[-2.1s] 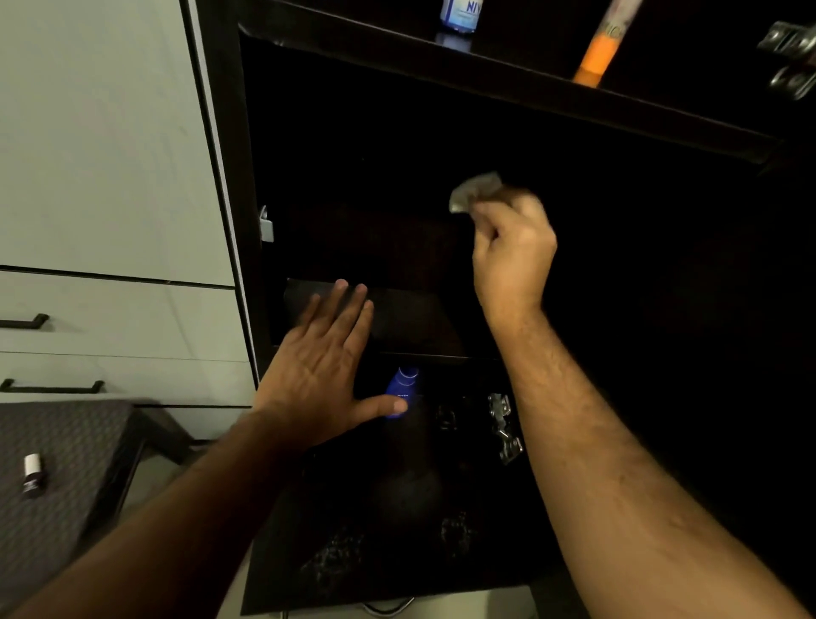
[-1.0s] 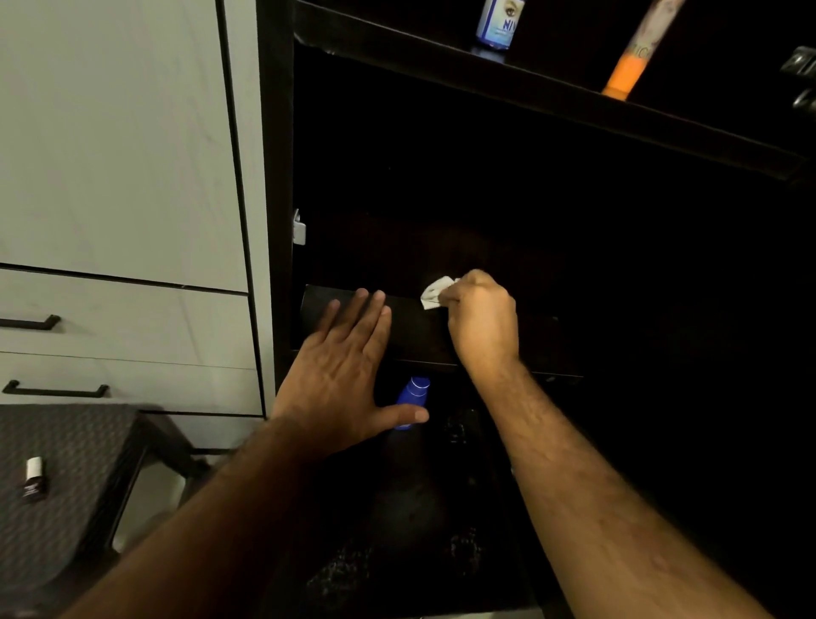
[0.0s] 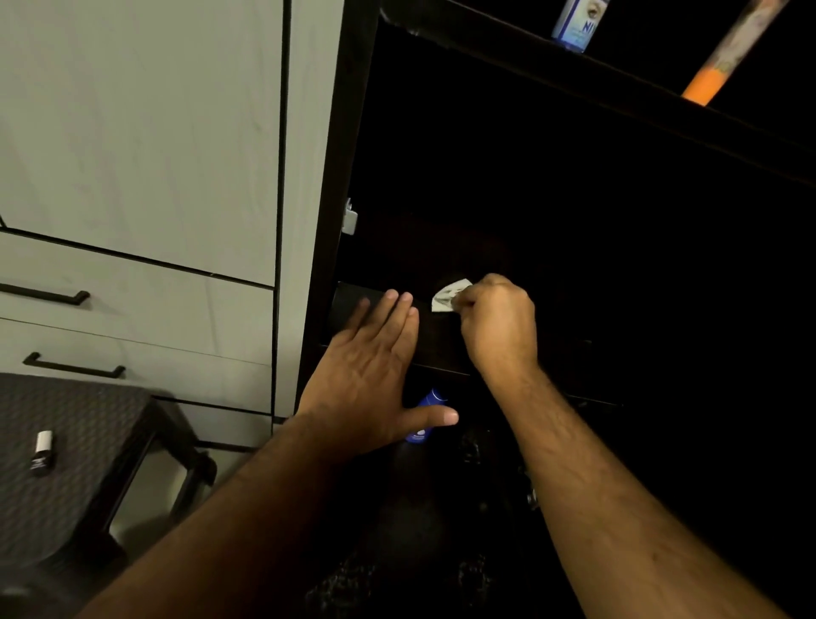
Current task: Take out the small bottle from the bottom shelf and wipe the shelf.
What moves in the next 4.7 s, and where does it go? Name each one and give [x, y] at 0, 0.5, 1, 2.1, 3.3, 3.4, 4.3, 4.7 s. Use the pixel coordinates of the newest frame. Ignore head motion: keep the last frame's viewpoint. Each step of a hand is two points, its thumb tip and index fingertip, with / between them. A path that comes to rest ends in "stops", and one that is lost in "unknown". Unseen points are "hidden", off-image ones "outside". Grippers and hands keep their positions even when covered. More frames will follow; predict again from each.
white tissue: [450, 295] [497, 118] [430, 257] [420, 243] hidden hidden [347, 262] hidden
left hand: [459, 410]/[415, 299] [414, 414]/[383, 325] [364, 355]/[319, 255] [364, 331]/[318, 226] [340, 318]/[309, 209] [339, 312]/[309, 204] [335, 275]/[309, 180] [326, 208]/[292, 110]
right hand: [466, 299]/[456, 295] [513, 186]/[502, 163] [443, 269]/[439, 267] [432, 262]/[427, 258] [445, 109]/[437, 96] [421, 117]/[407, 117] [358, 274]/[368, 275] [396, 151]/[373, 156]

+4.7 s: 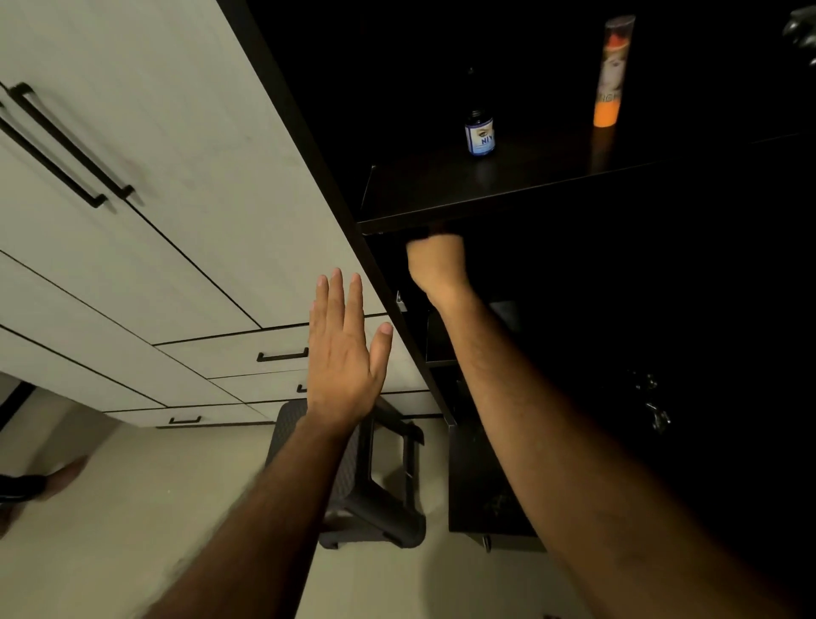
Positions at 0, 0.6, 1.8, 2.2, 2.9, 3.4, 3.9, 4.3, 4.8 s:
white tissue: hidden hidden [417, 274] [426, 315] [408, 307] [383, 250] [449, 340] [427, 366] [487, 354]
left hand: [382, 319]/[350, 273] [375, 306]/[342, 260] [383, 317]/[352, 274] [394, 321]/[366, 277] [389, 327]/[359, 283] [384, 324]/[354, 279] [408, 385]/[381, 343] [415, 426]/[394, 382] [450, 426]/[439, 369]
right hand: [415, 244]/[406, 249] [393, 238]/[386, 242] [423, 282]/[417, 279] [433, 318]/[432, 325] [417, 320]/[410, 314] [393, 246]/[384, 243] [458, 339]/[453, 334] [431, 361]/[431, 352] [498, 363]/[498, 360]

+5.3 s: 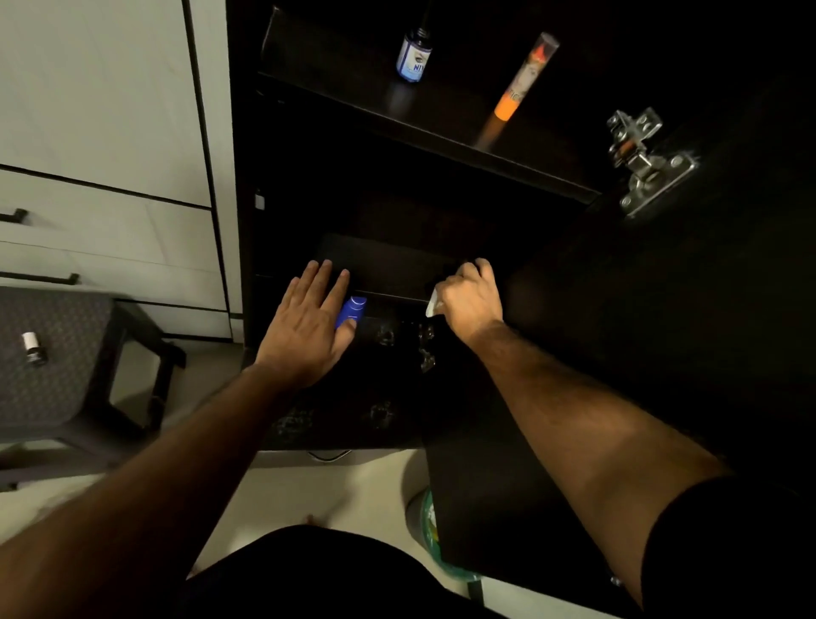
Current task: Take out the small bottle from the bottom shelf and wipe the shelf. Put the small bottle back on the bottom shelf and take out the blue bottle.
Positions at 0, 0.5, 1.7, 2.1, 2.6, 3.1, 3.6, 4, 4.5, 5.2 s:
white tissue: [433, 304] hidden [73, 345] [4, 339] outside outside outside stops
small dark nail polish bottle with white cap: [32, 347] [32, 347] [32, 347] [32, 347] [32, 347] [33, 347] [35, 347] [34, 346] outside [137, 342]
left hand: [355, 319]/[339, 267] [348, 324]/[329, 275] outside outside outside outside [9, 351]/[15, 351] [24, 354]/[26, 346] outside [126, 367]/[130, 344]
right hand: [446, 304]/[444, 302] [460, 300]/[457, 297] [68, 339]/[80, 341] outside/[6, 330] outside outside [50, 344]/[50, 340] [43, 351]/[41, 348] outside [141, 365]/[138, 352]

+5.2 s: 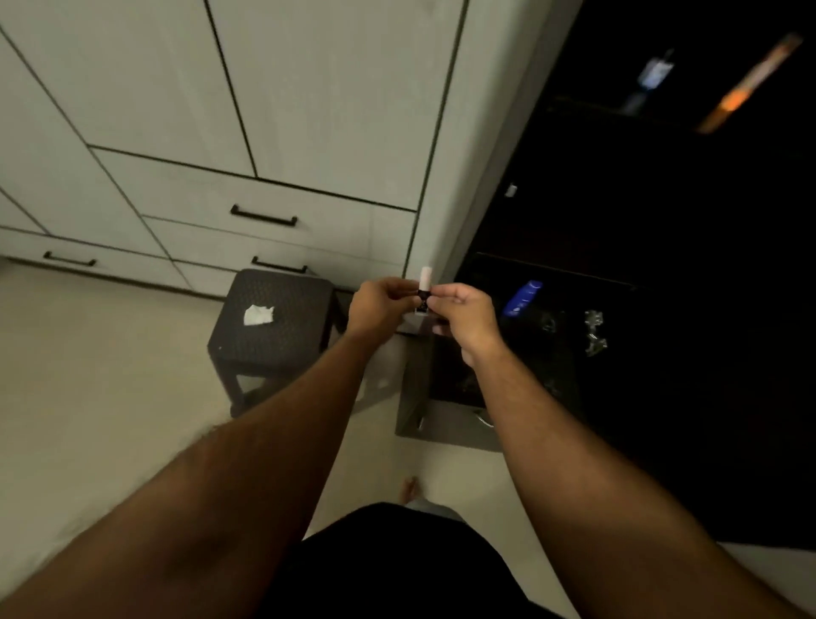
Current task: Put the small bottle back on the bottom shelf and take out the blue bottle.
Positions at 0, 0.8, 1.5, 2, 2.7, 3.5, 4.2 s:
small dark nail polish bottle with white cap: [425, 287] [604, 258] [581, 231] stops
left hand: [418, 303]/[417, 290] [591, 267]/[595, 253] [566, 243]/[572, 235] [570, 242]/[578, 234] [567, 261]/[568, 256] [519, 327]/[520, 332] [508, 308]/[504, 287]
right hand: [432, 301]/[428, 293] [608, 270]/[611, 264] [590, 238]/[588, 233] [589, 241]/[586, 236] [607, 269]/[607, 264] [557, 338]/[559, 331] [528, 308]/[533, 294]

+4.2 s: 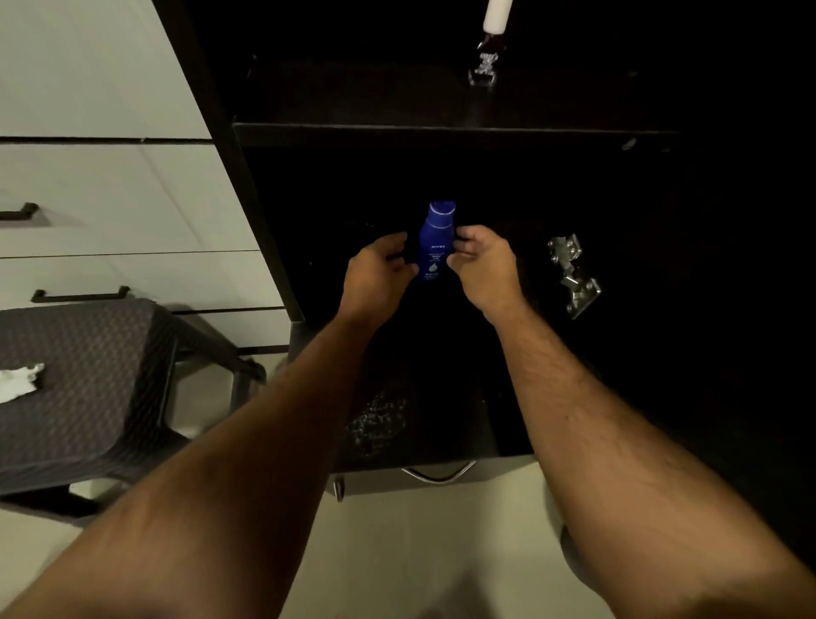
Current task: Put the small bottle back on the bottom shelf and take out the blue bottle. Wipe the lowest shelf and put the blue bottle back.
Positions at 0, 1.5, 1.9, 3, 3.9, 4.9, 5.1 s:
white tissue: [18, 382] [18, 382] [18, 382] [20, 411] [459, 342] [483, 358] [485, 422]
blue Nivea lotion bottle: [436, 240] [8, 362] [55, 354] [85, 350] stops
left hand: [412, 268]/[399, 234] outside [38, 387]/[41, 367] outside [368, 370]/[366, 342] [371, 379]/[373, 350] [357, 389]/[358, 358]
right hand: [450, 261]/[455, 235] [24, 378]/[38, 358] [59, 365]/[72, 354] [20, 416]/[20, 407] [477, 357]/[460, 339] [446, 386]/[469, 346] [459, 471]/[473, 411]

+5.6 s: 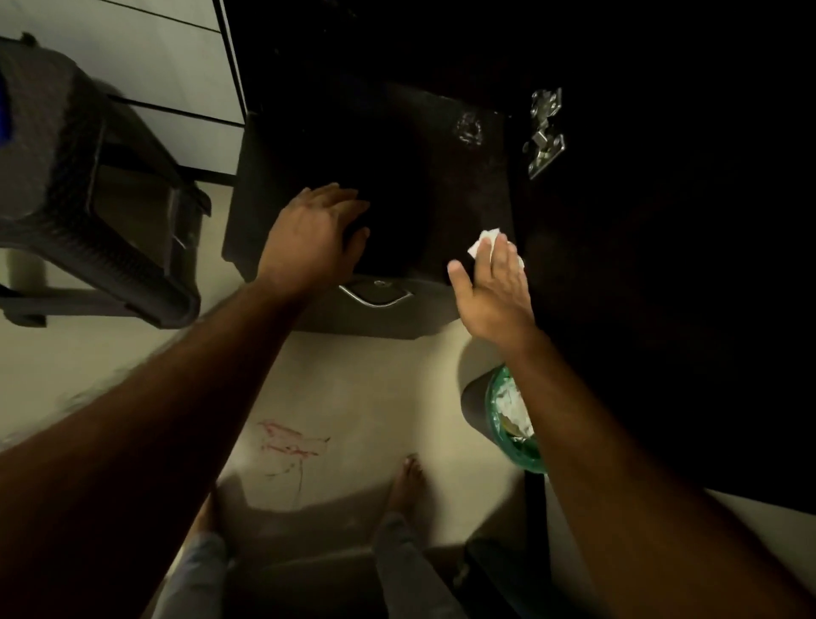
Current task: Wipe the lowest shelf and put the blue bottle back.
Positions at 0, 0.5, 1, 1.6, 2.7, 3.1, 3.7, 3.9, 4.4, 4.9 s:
white tissue: [491, 248] [495, 252] [489, 199] [486, 114] [448, 106] [446, 146] [454, 186] [434, 148] [432, 207] [419, 258]
left hand: [361, 229]/[361, 199] [374, 222]/[374, 190] [359, 201]/[359, 171] [365, 146]/[365, 121] [333, 134]/[329, 116] [310, 140]/[311, 108] [294, 169]/[293, 135] [288, 178]/[287, 145] [259, 214]/[246, 163] [255, 236]/[236, 180]
right hand: [456, 265]/[492, 238] [455, 264]/[498, 245] [439, 201]/[490, 196] [440, 104]/[492, 115] [388, 100]/[438, 99] [412, 171]/[427, 142] [425, 215]/[438, 181] [390, 162]/[419, 139] [403, 237]/[412, 210] [403, 301]/[408, 252]

